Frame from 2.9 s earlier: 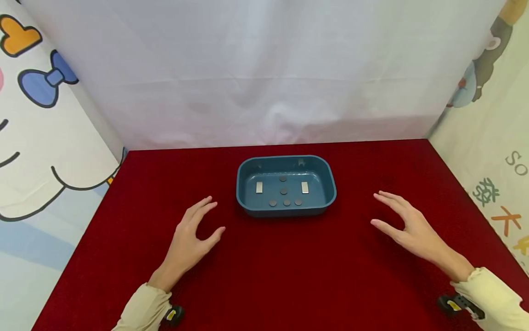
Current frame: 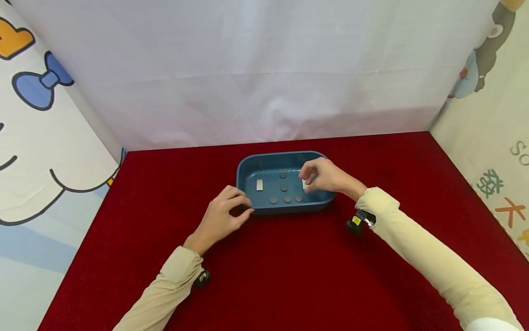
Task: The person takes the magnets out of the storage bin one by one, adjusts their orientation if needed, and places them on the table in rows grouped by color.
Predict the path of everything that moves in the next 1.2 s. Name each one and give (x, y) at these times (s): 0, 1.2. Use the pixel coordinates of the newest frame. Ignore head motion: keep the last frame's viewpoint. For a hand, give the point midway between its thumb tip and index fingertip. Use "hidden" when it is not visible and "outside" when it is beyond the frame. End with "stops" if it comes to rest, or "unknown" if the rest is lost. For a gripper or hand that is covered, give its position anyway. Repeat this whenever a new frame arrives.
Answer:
right hand: (298, 185) (292, 197)

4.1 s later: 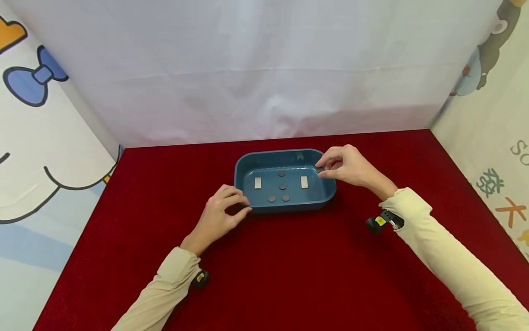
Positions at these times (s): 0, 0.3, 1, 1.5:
round dark gray magnet: (321, 169) (326, 167) (337, 161) (339, 165)
right hand: (311, 171) (317, 168) (328, 163) (330, 167)

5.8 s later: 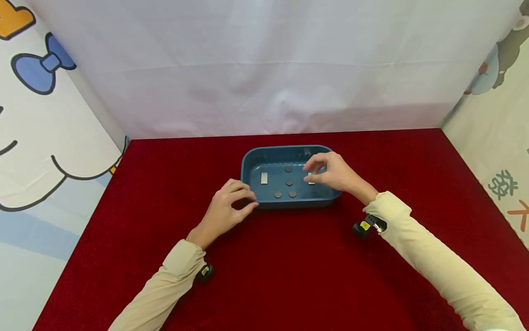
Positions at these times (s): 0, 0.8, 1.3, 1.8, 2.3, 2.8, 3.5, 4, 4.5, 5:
round dark gray magnet: (293, 193) (293, 193) (293, 193) (293, 194) (292, 194) (291, 193) (297, 185) (305, 184) (311, 181) (320, 178)
right hand: (299, 176) (290, 184) (289, 189) (287, 191) (285, 193) (284, 194) (289, 188) (297, 186) (302, 184) (310, 180)

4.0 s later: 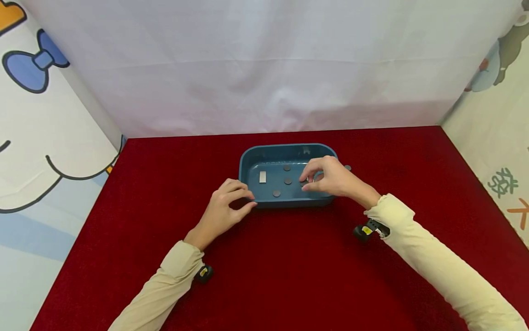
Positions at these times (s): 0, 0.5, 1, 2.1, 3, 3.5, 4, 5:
round dark gray magnet: (304, 183) (311, 181) (319, 177) (337, 168) (353, 161) (358, 162) stops
right hand: (296, 185) (301, 183) (309, 179) (326, 171) (342, 164) (347, 164) stops

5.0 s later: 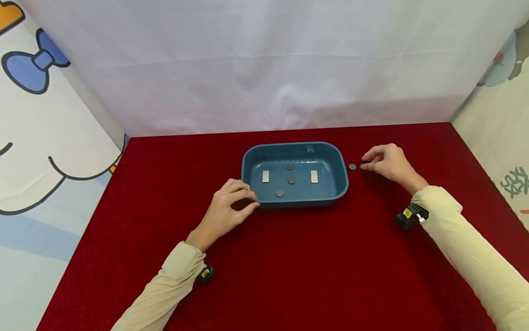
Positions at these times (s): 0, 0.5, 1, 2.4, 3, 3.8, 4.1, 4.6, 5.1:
right hand: (354, 164) (348, 157) (336, 155) (303, 168) (291, 173) (280, 182) (277, 187) (273, 192) (271, 194)

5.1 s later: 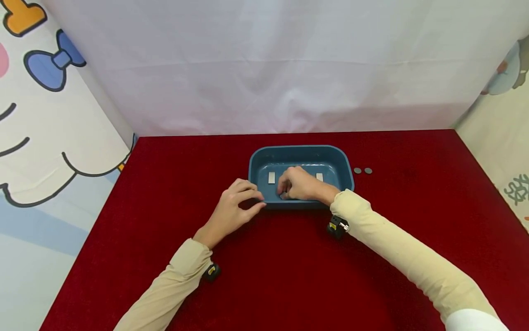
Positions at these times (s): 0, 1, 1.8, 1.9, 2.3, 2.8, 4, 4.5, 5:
round dark gray magnet: (284, 195) (287, 191) (302, 184) (303, 183) (311, 179) (323, 176) (348, 170) (360, 168) (369, 167)
right hand: (277, 195) (281, 191) (295, 185) (296, 185) (302, 181) (314, 177) (337, 171) (349, 170) (357, 169)

